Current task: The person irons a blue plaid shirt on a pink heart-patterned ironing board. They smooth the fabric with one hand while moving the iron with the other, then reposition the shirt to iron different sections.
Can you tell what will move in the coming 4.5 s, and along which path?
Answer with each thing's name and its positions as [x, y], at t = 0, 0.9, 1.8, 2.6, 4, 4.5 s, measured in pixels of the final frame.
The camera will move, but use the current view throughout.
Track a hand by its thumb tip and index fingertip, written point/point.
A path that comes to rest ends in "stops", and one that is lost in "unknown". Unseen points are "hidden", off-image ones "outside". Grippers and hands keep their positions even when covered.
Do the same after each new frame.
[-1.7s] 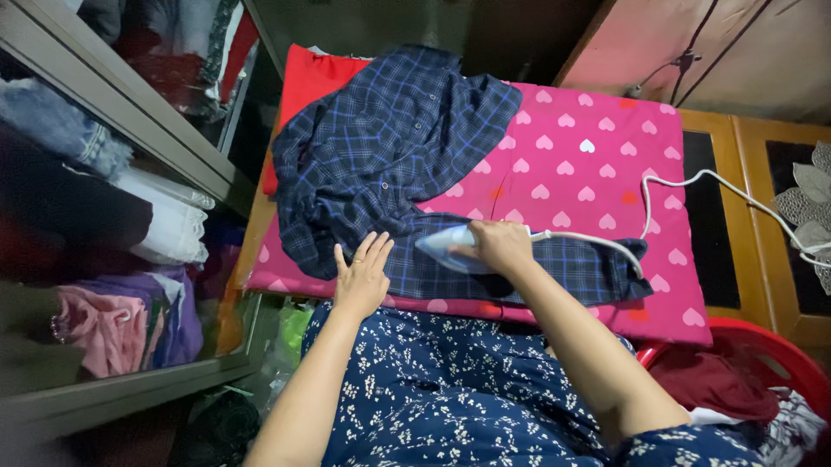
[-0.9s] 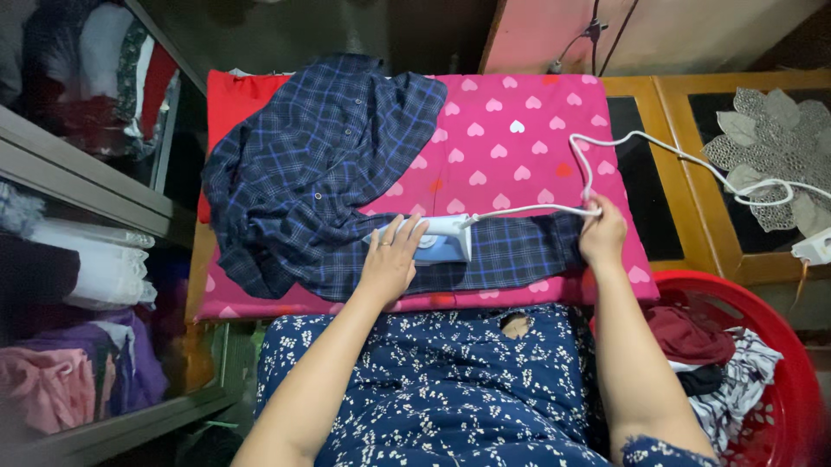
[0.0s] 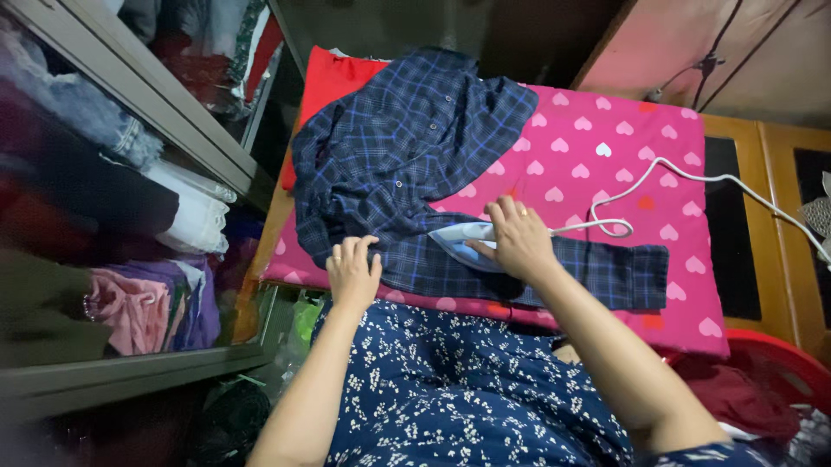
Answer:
blue and white corded iron: [480, 245] [446, 271] [468, 270] [432, 271] [522, 275] [422, 267]
left hand: [379, 257]/[374, 238] [353, 245]/[340, 232] [366, 246]/[357, 241] [364, 258]/[354, 244] [365, 254]/[348, 238] [364, 256]/[351, 237]
right hand: [469, 243]/[491, 208] [437, 284]/[453, 261] [456, 278]/[474, 255] [422, 281]/[440, 258] [508, 269]/[535, 252] [401, 274]/[421, 250]

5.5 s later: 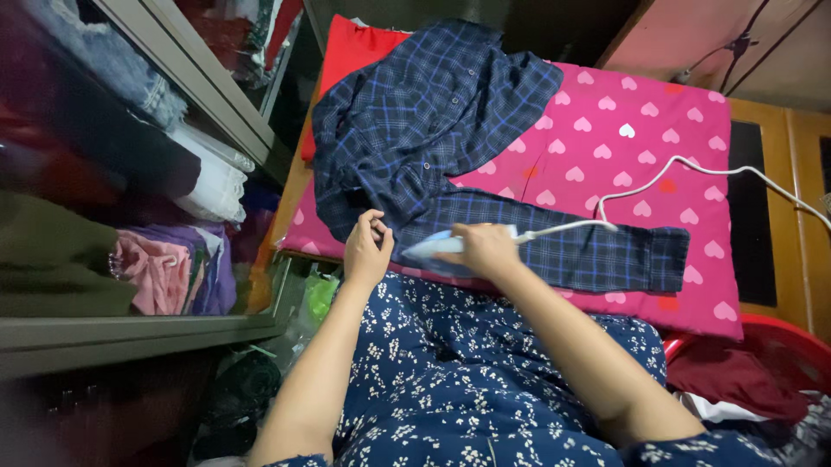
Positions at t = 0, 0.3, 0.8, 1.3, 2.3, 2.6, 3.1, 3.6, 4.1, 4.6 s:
blue and white corded iron: [454, 253] [574, 258] [487, 241] [491, 195] [438, 228] [458, 217] [537, 255] [533, 255] [592, 227] [670, 253]
left hand: [391, 231]/[379, 213] [408, 237]/[408, 227] [401, 233]/[407, 212] [393, 238]/[401, 207] [386, 227]/[391, 205] [387, 229]/[395, 210] [417, 245]/[427, 233] [443, 245]/[458, 228] [481, 257]/[489, 227] [501, 257]/[506, 223]
right hand: [435, 258]/[455, 232] [562, 258]/[591, 235] [472, 248]/[492, 225] [474, 202]/[492, 181] [424, 247]/[431, 221] [436, 227]/[453, 205] [521, 262]/[539, 241] [513, 264]/[531, 242] [567, 221]/[592, 208] [646, 239]/[674, 235]

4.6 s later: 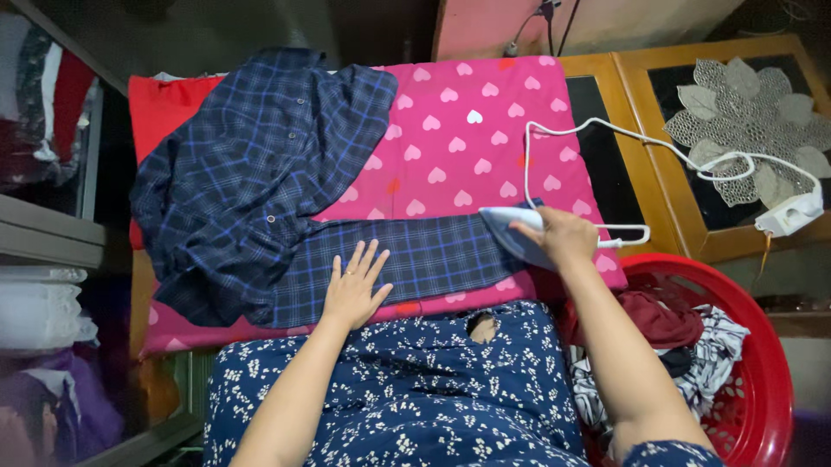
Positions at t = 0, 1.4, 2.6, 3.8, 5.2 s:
blue and white corded iron: [532, 236] [593, 222] [593, 222] [593, 222] [438, 241]
blue plaid shirt: [278, 202] [281, 201] [291, 200] [300, 201] [286, 205]
left hand: [391, 287]/[386, 251] [265, 278]/[269, 263] [292, 205]/[291, 198] [404, 293]/[403, 251] [388, 303]/[411, 280]
right hand: [511, 227]/[536, 215] [541, 244]/[544, 235] [568, 208]/[581, 186] [565, 255]/[568, 232] [437, 229]/[443, 198]

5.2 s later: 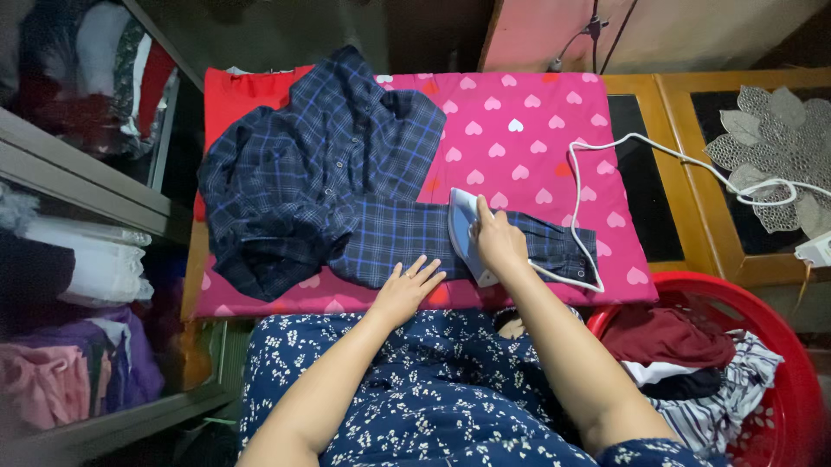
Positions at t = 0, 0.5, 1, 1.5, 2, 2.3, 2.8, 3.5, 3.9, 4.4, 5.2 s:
blue and white corded iron: [474, 235] [469, 256] [521, 244] [449, 240] [413, 251] [403, 250] [370, 235] [363, 240] [372, 253] [477, 231] [515, 228]
left hand: [418, 293]/[442, 273] [418, 292]/[441, 272] [414, 291]/[439, 271] [336, 226]/[340, 205] [325, 225]/[334, 200] [329, 233]/[333, 204] [330, 237]/[332, 202] [335, 242]/[329, 201] [334, 240]/[329, 201] [344, 228]/[342, 196] [411, 254]/[402, 221]
right hand: [473, 225]/[481, 196] [472, 253]/[473, 221] [522, 235]/[529, 205] [449, 233]/[449, 205] [415, 246]/[412, 214] [402, 245]/[401, 212] [370, 229]/[369, 195] [363, 235]/[359, 201] [376, 257]/[367, 222] [480, 224]/[478, 194] [497, 226]/[504, 199]

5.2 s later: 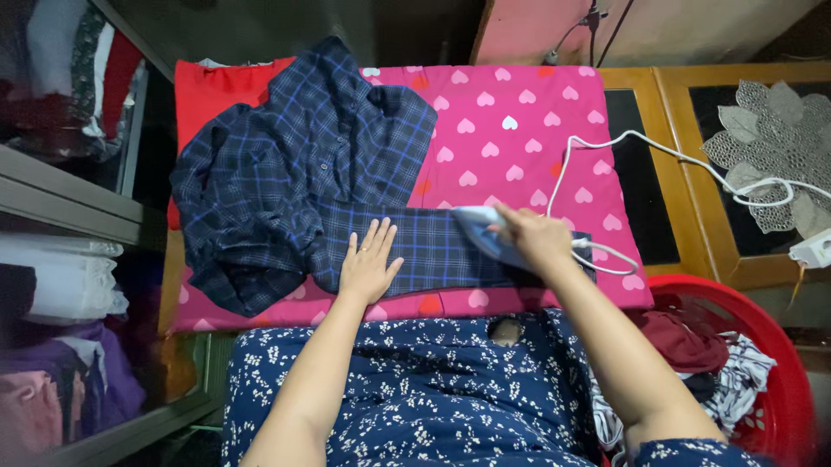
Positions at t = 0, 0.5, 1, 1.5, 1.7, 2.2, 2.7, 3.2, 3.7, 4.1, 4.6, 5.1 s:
blue and white corded iron: [509, 235] [538, 246] [592, 188] stops
blue plaid shirt: [322, 192] [322, 192] [330, 192] [308, 230] [314, 226] [323, 236] [374, 290] [368, 284] [407, 295] [418, 295] [332, 310] [361, 283]
left hand: [401, 260]/[391, 225] [402, 260]/[392, 223] [326, 238]/[305, 198] [279, 307]/[278, 302] [198, 269]/[175, 277] [274, 286]/[257, 240] [342, 402]/[366, 344] [340, 354]/[363, 321] [331, 297]/[335, 273] [338, 314]/[340, 280] [183, 305]/[213, 289] [274, 246]/[268, 223]
right hand: [490, 232]/[498, 204] [528, 243]/[535, 213] [547, 180]/[571, 133] [427, 300]/[393, 279] [412, 344]/[374, 329] [403, 337]/[385, 330] [442, 311]/[428, 288] [397, 312]/[361, 300] [499, 228]/[507, 209] [543, 256]/[538, 225] [530, 279]/[531, 265] [533, 256]/[534, 247]

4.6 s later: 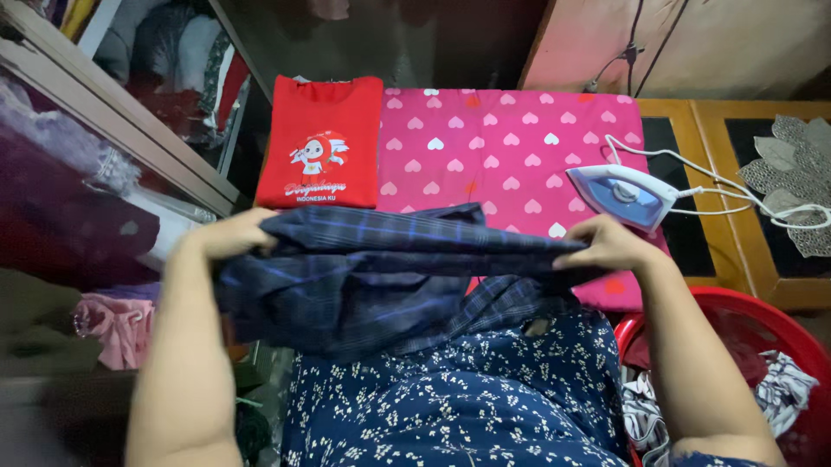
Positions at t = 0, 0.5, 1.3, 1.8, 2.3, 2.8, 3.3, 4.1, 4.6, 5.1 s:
blue and white corded iron: [622, 197] [622, 197] [622, 197] [622, 197] [622, 197] [622, 197] [622, 197] [622, 197] [621, 195] [553, 247]
blue plaid shirt: [383, 276] [408, 263] [402, 243] [377, 247] [383, 249] [395, 253] stops
left hand: [270, 250]/[292, 243] [342, 217]/[338, 200] [401, 240]/[410, 220] [411, 290]/[416, 288] [393, 235]/[401, 215] [391, 260]/[408, 235] [409, 272]/[418, 240] [431, 251]/[424, 217] stops
right hand: [562, 266]/[564, 255] [567, 251]/[568, 245] [547, 236]/[586, 235] [579, 245]/[578, 227] [592, 255]/[585, 239] [606, 288]/[606, 262] [604, 243]/[615, 239] [574, 253]/[605, 226] [611, 193]/[637, 176] [538, 250]/[572, 243]

